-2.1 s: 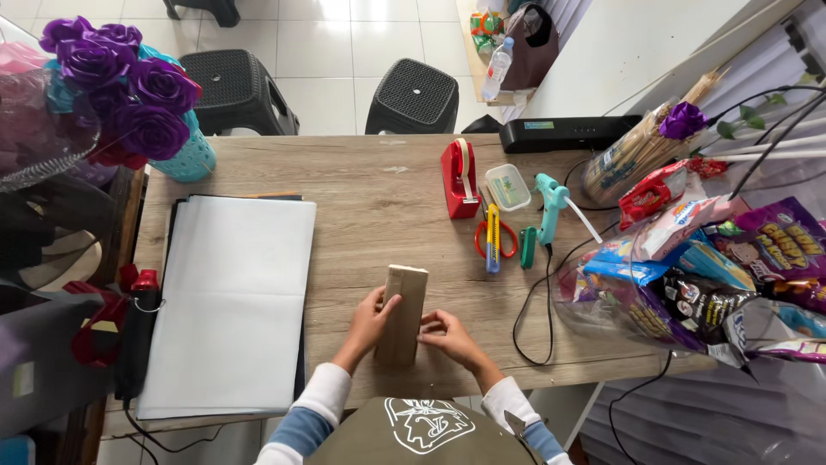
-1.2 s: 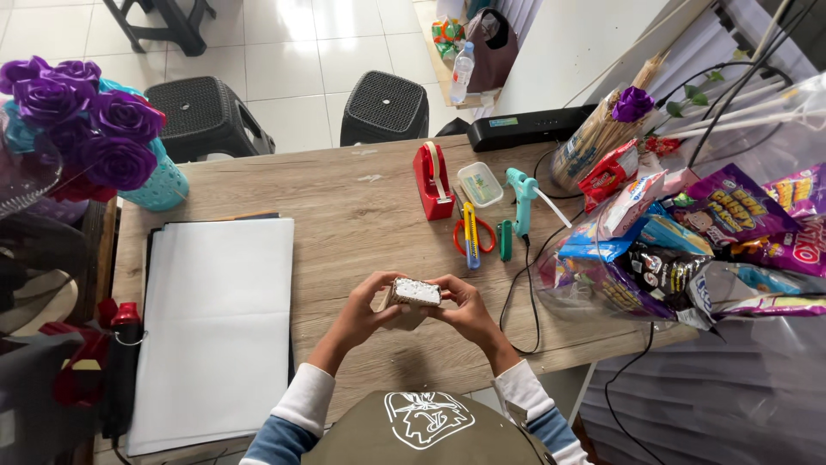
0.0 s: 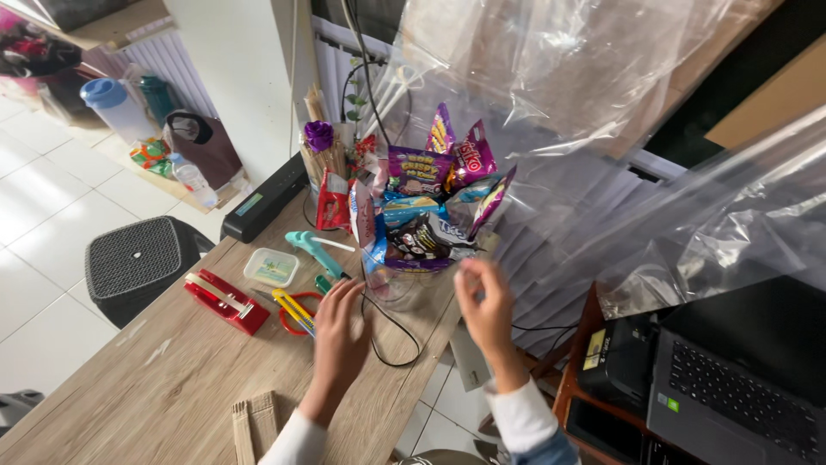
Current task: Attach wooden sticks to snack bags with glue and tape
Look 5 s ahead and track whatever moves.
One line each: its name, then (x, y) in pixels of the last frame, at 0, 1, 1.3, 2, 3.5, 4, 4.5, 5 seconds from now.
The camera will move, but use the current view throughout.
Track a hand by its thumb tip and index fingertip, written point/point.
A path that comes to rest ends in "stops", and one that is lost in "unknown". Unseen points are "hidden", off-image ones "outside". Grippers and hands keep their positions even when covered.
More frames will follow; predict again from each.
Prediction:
blue Pillows snack bag: hidden hidden hidden hidden hidden (399, 170) (442, 196) (278, 378)
left hand: (370, 311)/(363, 284) (423, 265)/(421, 233) (417, 284)/(417, 256) (380, 285)/(383, 259) (355, 260)/(352, 231) (387, 230)/(382, 200) (397, 198)/(397, 169) (289, 387)/(268, 363)
right hand: (460, 273)/(460, 266) (470, 258)/(463, 246) (467, 235)/(452, 234) (441, 223)/(433, 218) (395, 201)/(398, 193) (426, 158)/(426, 155) (491, 153)/(488, 158) (299, 374)/(285, 348)

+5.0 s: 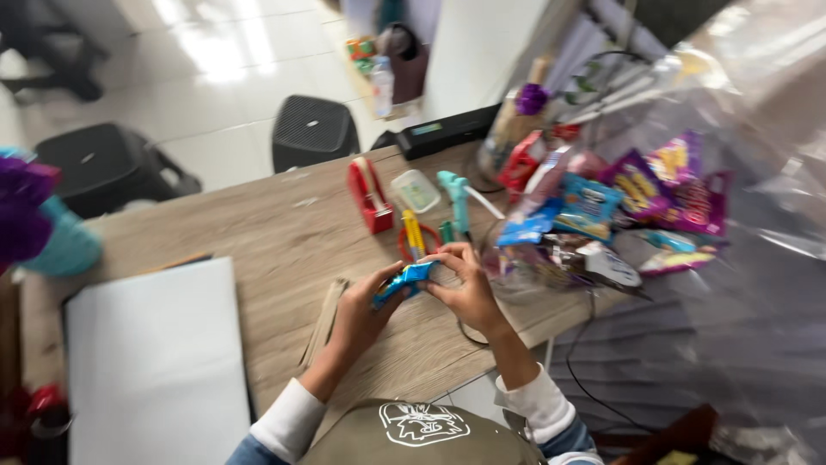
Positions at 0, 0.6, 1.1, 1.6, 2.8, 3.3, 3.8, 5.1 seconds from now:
cardboard-wrapped foam block: (325, 325) (309, 313) (266, 322) stops
blue Pillows snack bag: (404, 280) (365, 297) (346, 300) (354, 307) hidden hidden hidden (360, 315)
narrow pack of long skewers: (548, 69) (548, 69) (548, 69) (548, 69) (548, 69) (529, 75) (550, 74) (346, 258)
left hand: (409, 292)/(404, 263) (343, 352)/(332, 319) (356, 346)/(355, 312) (364, 345)/(362, 311) unknown
right hand: (420, 288)/(422, 261) (387, 300)/(386, 274) (359, 293)/(368, 272) (366, 307)/(374, 295) (554, 55)/(562, 71) (522, 69)/(539, 62) (566, 38)/(571, 27) (432, 258)/(440, 256)

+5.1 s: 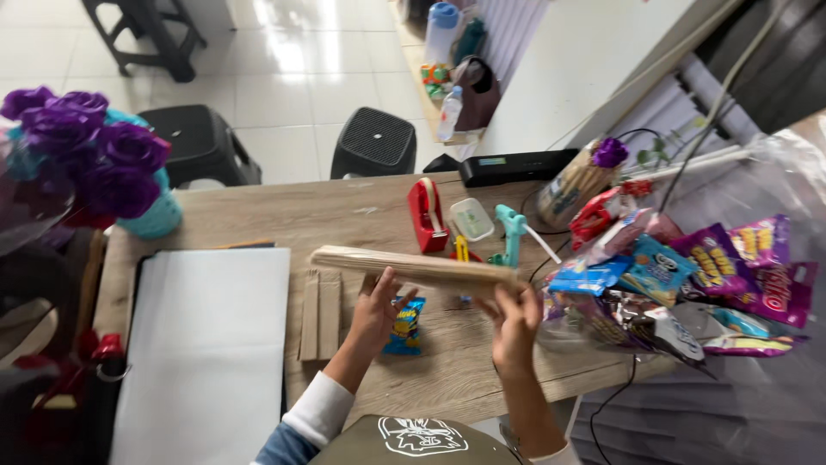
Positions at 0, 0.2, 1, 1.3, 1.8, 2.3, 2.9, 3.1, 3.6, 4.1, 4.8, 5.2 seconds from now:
narrow pack of long skewers: (416, 269) (392, 290) (368, 229) (370, 229) (368, 220) (369, 220) (370, 219) (372, 220) (371, 215) (374, 211) (364, 220) (365, 219)
long wooden skewer: hidden hidden hidden hidden hidden hidden hidden (396, 255) (440, 309) (467, 359) (437, 310) (436, 311)
left hand: (390, 272)/(388, 267) (378, 274)/(368, 271) (385, 296)/(379, 278) (387, 292)/(388, 273) (385, 289)/(389, 265) (386, 295)/(396, 275) (390, 294)/(398, 272) (392, 292)/(398, 271) (397, 288)/(399, 267) (423, 270)/(413, 251) (395, 294)/(399, 277) (393, 289)/(400, 267)
right hand: (498, 286)/(506, 286) (451, 329)/(459, 314) (398, 261)/(402, 268) (401, 279)/(407, 274) (401, 267)/(402, 267) (406, 274)/(405, 271) (407, 265)/(409, 264) (414, 278)/(416, 279) (474, 363)/(475, 365) (484, 390)/(485, 394) (486, 369)/(486, 368) (474, 364)/(474, 362)

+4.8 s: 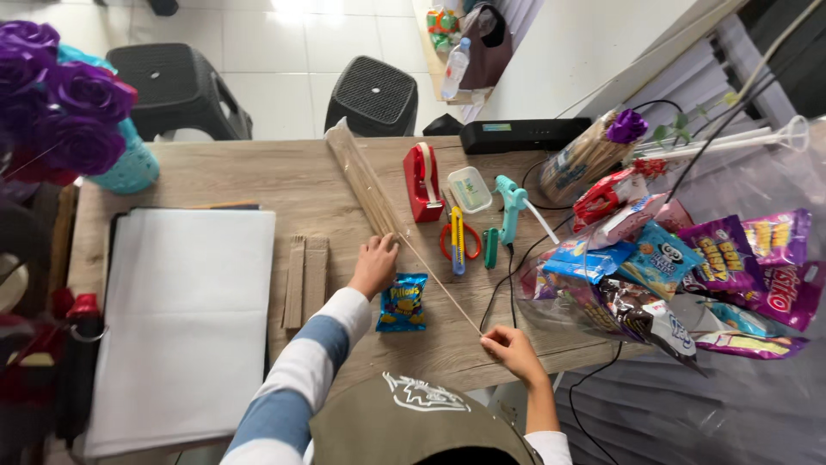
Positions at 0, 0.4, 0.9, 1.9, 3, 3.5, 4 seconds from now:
purple ribbon rose on a stick: (626, 127) (626, 127) (626, 127) (626, 127) (626, 127) (632, 131) (599, 119)
left hand: (394, 263)/(399, 246) (391, 258)/(400, 235) (394, 263)/(402, 241) (395, 264)/(399, 254) (622, 148)/(628, 133) (635, 143)/(640, 117) (608, 118)/(599, 108)
right hand: (481, 343)/(482, 342) (470, 337)/(470, 336) (401, 248)/(403, 246) (411, 260)/(413, 250) (673, 151)/(669, 154) (643, 142)/(643, 130) (632, 136)/(636, 118)

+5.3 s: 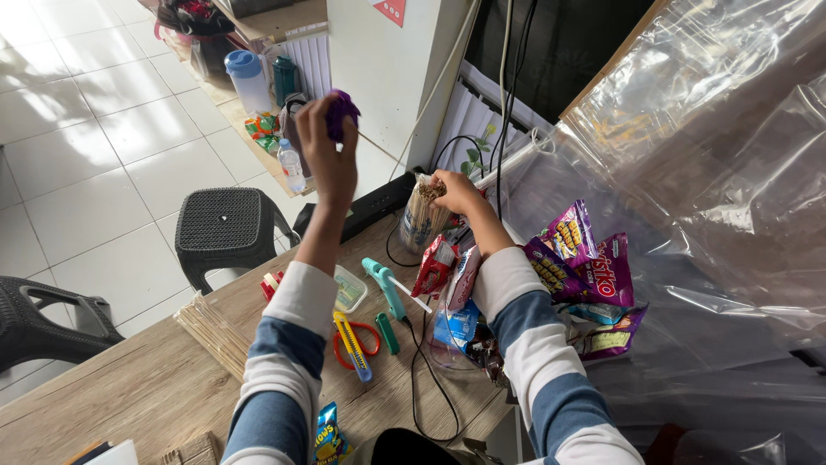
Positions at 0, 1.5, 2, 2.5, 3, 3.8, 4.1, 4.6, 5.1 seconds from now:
wide skewer pack with blue print: (425, 214) (433, 159) (224, 293) (171, 371) stops
purple ribbon rose on a stick: (338, 116) hidden (430, 223) stops
short wooden skewer: hidden hidden hidden hidden hidden (284, 398) (341, 454) outside (367, 448)
left hand: (343, 117)/(330, 92) (389, 230)/(387, 186) (218, 361)/(207, 356) (224, 397)/(201, 380) (231, 417)/(216, 386) (273, 442)/(268, 412) outside outside (357, 443)/(335, 425)
right hand: (431, 208)/(433, 187) (446, 134)/(461, 109) (222, 280)/(238, 264) (217, 404)/(236, 391) (234, 395)/(228, 386) (330, 405)/(328, 400) (364, 431)/(363, 428) (354, 461)/(348, 456) (360, 434)/(359, 427)

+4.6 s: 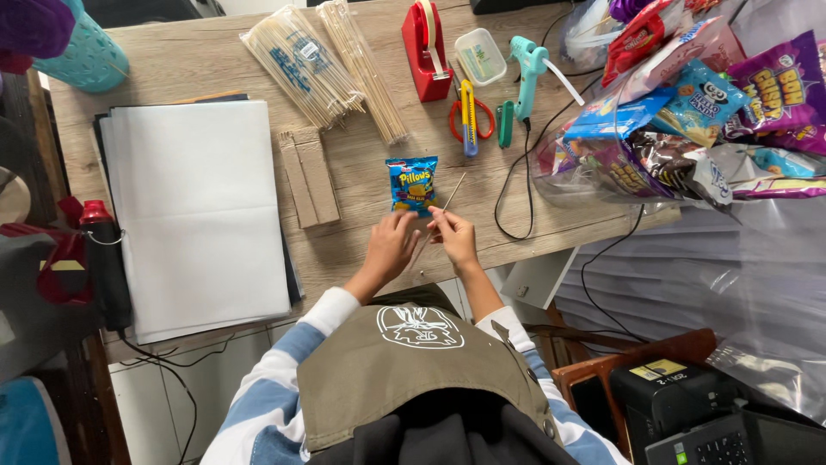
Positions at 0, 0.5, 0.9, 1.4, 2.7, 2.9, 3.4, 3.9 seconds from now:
short wooden skewer: (438, 221) (440, 216) (426, 207) (425, 218) (425, 164) (414, 176) (389, 194) (384, 189)
teal hot glue gun: (528, 71) (528, 71) (528, 71) (528, 71) (514, 84) (494, 111) (478, 152) (470, 174)
left hand: (418, 233)/(418, 214) (437, 205)/(427, 179) (405, 183)/(393, 182) (404, 197)/(402, 167) (426, 177)/(428, 166) (416, 183)/(417, 172) (391, 194)/(391, 183) (383, 206)/(383, 196)
right hand: (434, 212)/(429, 208) (440, 202)/(439, 197) (423, 192)/(419, 188) (425, 188)/(423, 180) (501, 120)/(506, 96) (490, 162)/(480, 127) (465, 178)/(459, 171) (454, 184)/(452, 183)

